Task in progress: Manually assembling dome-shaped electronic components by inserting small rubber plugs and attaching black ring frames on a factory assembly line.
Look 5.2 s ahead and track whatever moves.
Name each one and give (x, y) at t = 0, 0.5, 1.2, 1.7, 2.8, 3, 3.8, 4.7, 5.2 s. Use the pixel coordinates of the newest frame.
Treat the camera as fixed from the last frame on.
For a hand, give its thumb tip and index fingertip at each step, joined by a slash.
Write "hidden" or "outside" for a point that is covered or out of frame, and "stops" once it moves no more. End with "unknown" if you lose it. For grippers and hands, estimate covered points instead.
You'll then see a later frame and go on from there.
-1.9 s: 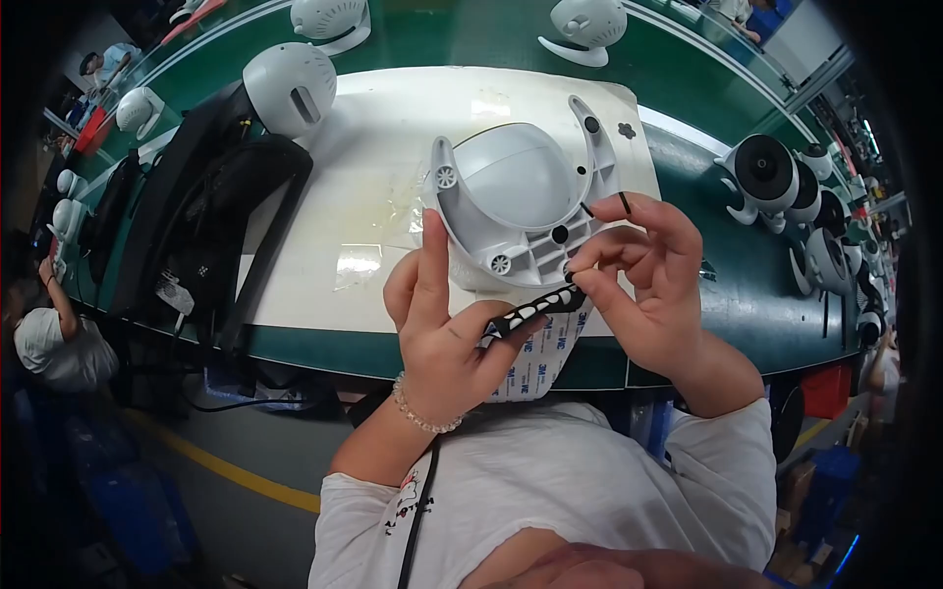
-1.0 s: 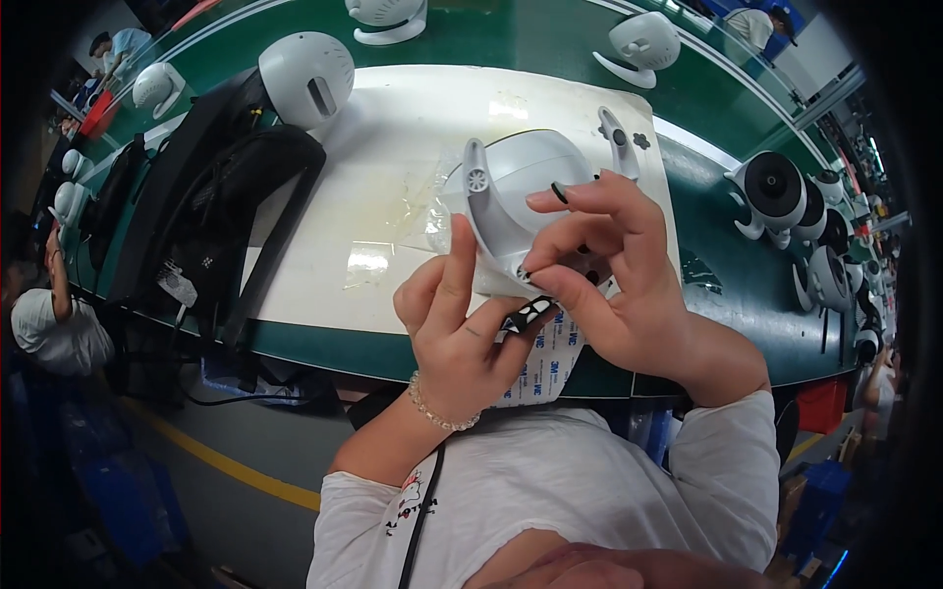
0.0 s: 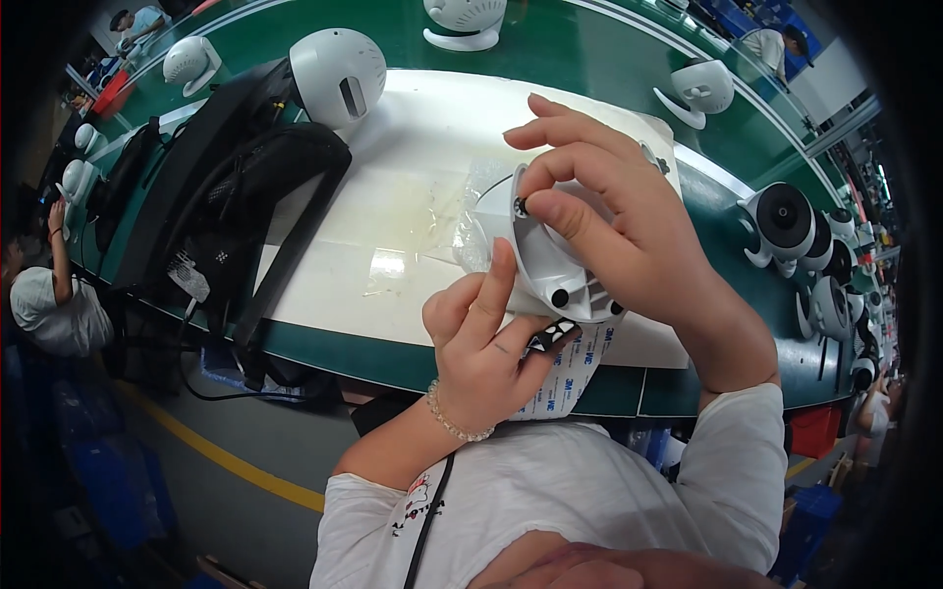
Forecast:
white dome-shaped fan with stand: (557, 236) (554, 227) (724, 31) (805, 133) stops
white dome-shaped fan with stand: (701, 88) (701, 88) (701, 88) (761, 106) (594, 215) (585, 223) stops
white dome-shaped fan with stand: (463, 15) (463, 15) (463, 15) (463, 15) (606, 36) (670, 88) (742, 187) stops
3M sheet of black rubber pads: (567, 364) (567, 362) (567, 366) (566, 362) (558, 372) (556, 373) (567, 385) (574, 380) (561, 370)
left hand: (550, 332)/(539, 318) (546, 328)/(538, 314) (538, 360)/(531, 340) (531, 361)/(531, 340) (529, 364)/(518, 343) (531, 365)/(520, 345) (544, 390)/(533, 355) (552, 380)/(525, 367) (542, 374)/(519, 358)
right hand: (545, 209)/(540, 199) (575, 233)/(568, 159) (623, 97)/(628, 91) (714, 138)/(723, 130) (570, 79)/(576, 76) (632, 137)/(636, 132) (609, 380)/(614, 333) (616, 372)/(677, 357) (647, 340)/(678, 316)

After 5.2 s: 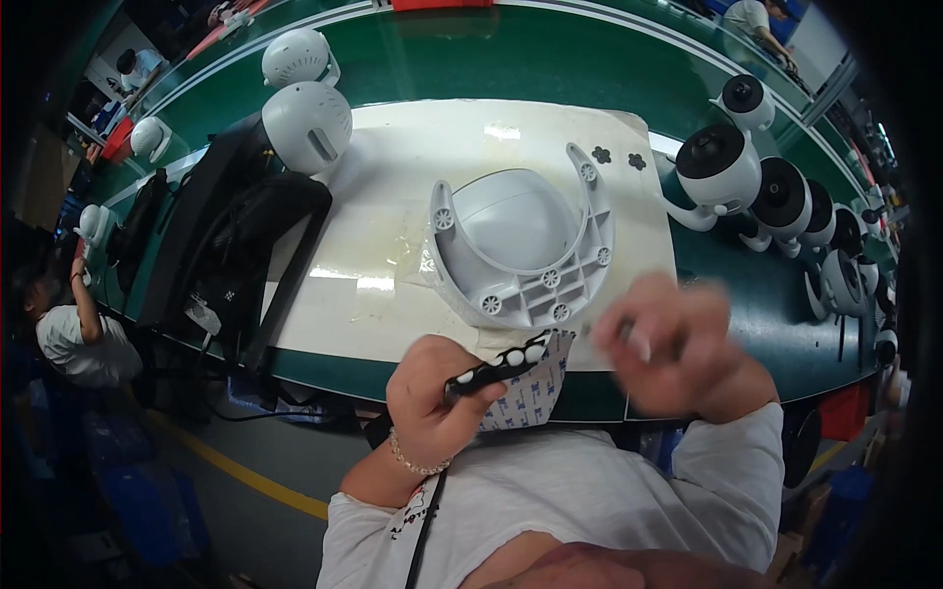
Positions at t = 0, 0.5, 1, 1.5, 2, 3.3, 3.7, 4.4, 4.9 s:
left hand: (506, 386)/(481, 372) (506, 359)/(493, 342) (505, 354)/(489, 339) (502, 347)/(480, 336) (505, 346)/(487, 333) (522, 400)/(492, 374) (525, 397)/(483, 385) (524, 399)/(480, 393) (523, 377)/(477, 372)
right hand: (596, 349)/(620, 323) (608, 191)/(629, 109) (624, 263)/(651, 174) (620, 293)/(638, 253) (561, 298)/(564, 284) (564, 400)/(576, 404) (561, 400)/(575, 383) (548, 384)/(565, 424) (589, 331)/(625, 264)

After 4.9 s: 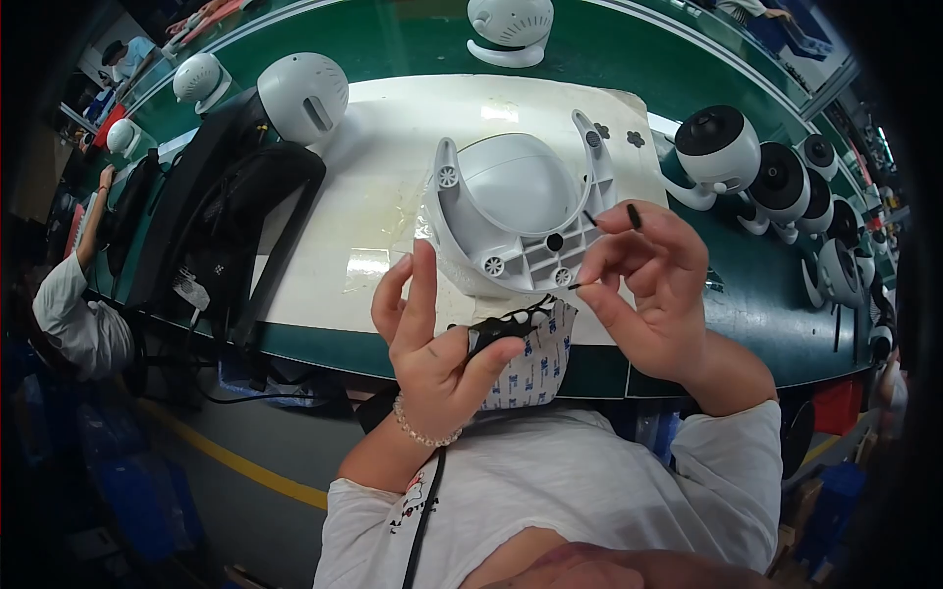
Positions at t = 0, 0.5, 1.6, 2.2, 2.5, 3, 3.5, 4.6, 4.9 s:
white dome-shaped fan with stand: (519, 202) (520, 201) (486, 207) (442, 205) (504, 207) (506, 15) (675, 33) stops
white dome-shaped fan with stand: (510, 22) (510, 22) (510, 22) (510, 22) (510, 22) (510, 22) (664, 49) (506, 196) (506, 196)
3M sheet of black rubber pads: (529, 353) (534, 348) (533, 352) (536, 352) (535, 351) (502, 348) (503, 345) (516, 368) (533, 363)
left hand: (523, 346)/(474, 341) (536, 325)/(490, 322) (535, 322)/(496, 323) (542, 327)/(497, 325) (540, 328)/(493, 326) (487, 346)/(426, 347) (488, 351)/(435, 346) (503, 361)/(478, 334) (511, 362)/(504, 337)
right hand: (592, 295)/(631, 219) (577, 299)/(585, 276) (541, 262)/(535, 216) (497, 189)/(482, 173) (582, 141)/(593, 78) (527, 39)/(531, 47) (623, 81)/(638, 78) (549, 381)/(544, 317) (554, 340)/(543, 310)

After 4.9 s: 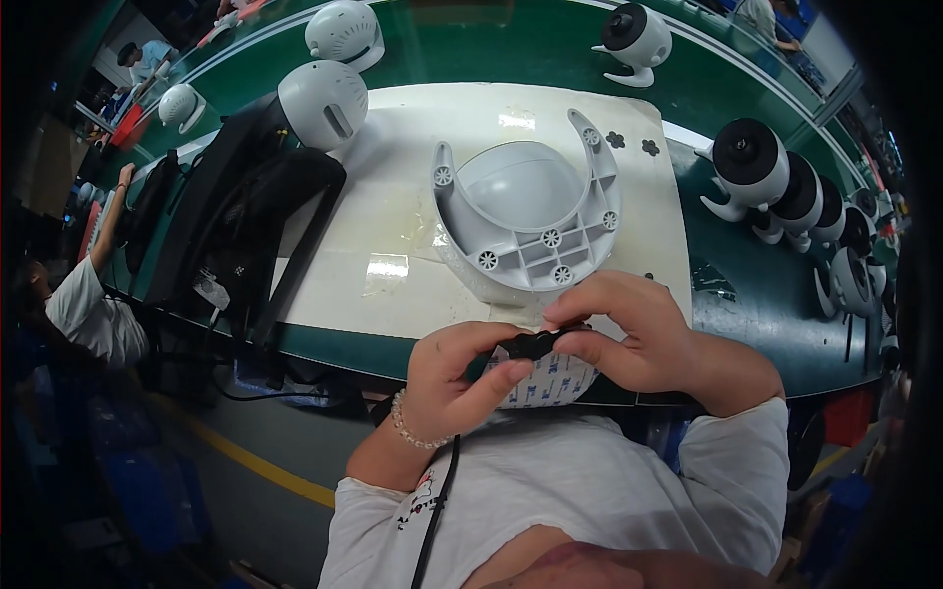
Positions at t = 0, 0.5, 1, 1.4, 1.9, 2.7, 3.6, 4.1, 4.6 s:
left hand: (524, 368)/(518, 343) (521, 361)/(520, 340) (515, 352)/(494, 355) (524, 360)/(505, 356) (501, 339)/(491, 324) (498, 324)/(498, 307) (497, 310)/(489, 298) (501, 310)/(491, 300) (502, 349)/(470, 345)
right hand: (566, 348)/(556, 318) (566, 360)/(567, 330) (577, 357)/(608, 350) (570, 355)/(587, 349) (629, 155)/(669, 59) (643, 216)/(670, 135) (590, 255)/(594, 239) (583, 276)/(584, 253) (562, 340)/(562, 281)

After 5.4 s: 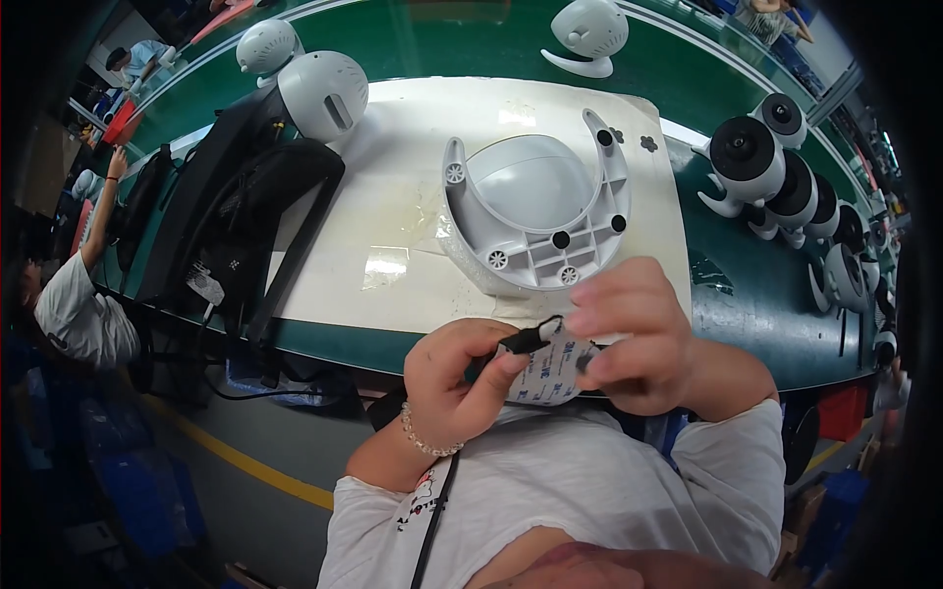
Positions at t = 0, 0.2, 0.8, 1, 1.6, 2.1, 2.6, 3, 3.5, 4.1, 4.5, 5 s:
white dome-shaped fan with stand: (747, 159) (747, 159) (747, 159) (747, 159) (747, 159) (747, 159) (747, 159) (747, 159) (747, 159) (757, 163) (800, 231) (816, 256)
white dome-shaped fan with stand: (532, 202) (532, 202) (532, 202) (532, 202) (532, 202) (529, 200) (529, 203) (513, 191) (516, 193) (547, 203) (543, 204) (519, 211)
white dome-shaped fan with stand: (588, 31) (588, 31) (588, 31) (588, 31) (588, 31) (588, 31) (588, 31) (588, 31) (588, 31) (588, 31) (588, 31) (789, 96)
white dome-shaped fan with stand: (794, 190) (794, 190) (794, 190) (794, 190) (794, 190) (794, 190) (794, 190) (794, 190) (794, 190) (794, 190) (829, 230) (829, 242)
left hand: (524, 357)/(513, 343) (534, 358)/(521, 343) (534, 355)/(525, 336) (532, 358)/(521, 346) (522, 358)/(513, 356) (540, 309)/(533, 298) (539, 298)/(535, 286) (532, 301)/(532, 285) (526, 300)/(528, 281) (528, 315)/(515, 303) (512, 326)/(494, 317) (490, 320)/(483, 295)
right hand: (574, 362)/(579, 358) (562, 360)/(564, 346) (567, 352)/(597, 302) (567, 384)/(569, 375) (582, 363)/(593, 365) (591, 288)/(590, 241) (585, 272)/(597, 208) (540, 269)/(522, 204) (532, 286)/(503, 263) (663, 110)/(700, 98) (735, 162)/(763, 165) (724, 128)/(733, 113)

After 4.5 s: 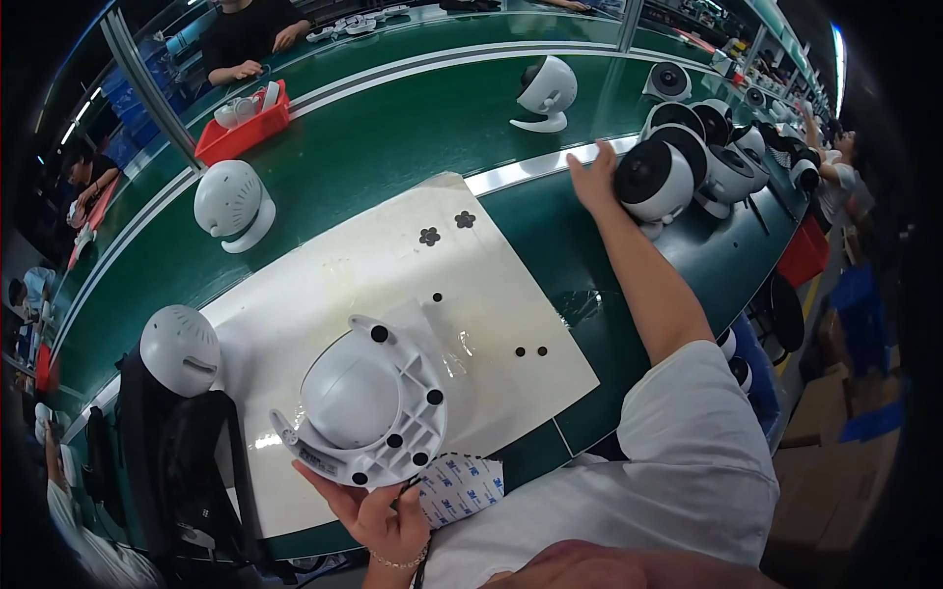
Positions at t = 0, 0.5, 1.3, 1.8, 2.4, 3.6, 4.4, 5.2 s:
white dome-shaped fan with stand: (654, 181) (681, 201) stops
white dome-shaped fan with stand: (365, 402) (355, 409) (360, 404) (366, 402) (358, 403) (345, 417) (351, 411) (416, 113)
white dome-shaped fan with stand: (547, 90) (562, 88) (623, 145) stops
white dome-shaped fan with stand: (233, 203) (233, 203) (233, 203) (354, 134) (582, 185) stops
3M sheet of black rubber pads: (458, 487) (455, 490) (445, 493) (446, 494) (452, 491) (447, 494) (449, 491) (430, 494)
left hand: (408, 492)/(398, 482) (392, 492)/(381, 468) (407, 486)/(396, 481) (413, 483)/(399, 477) (419, 474)/(406, 472) (426, 465)/(410, 467) (416, 463)/(407, 462) (403, 484)/(391, 479)
right hand: (560, 157)/(589, 138) (535, 129)/(536, 108) (407, 199)/(391, 171) (342, 205)/(319, 182) (551, 268)/(545, 241) (365, 440)/(317, 385) (445, 436)/(435, 434) (406, 154)/(407, 145)

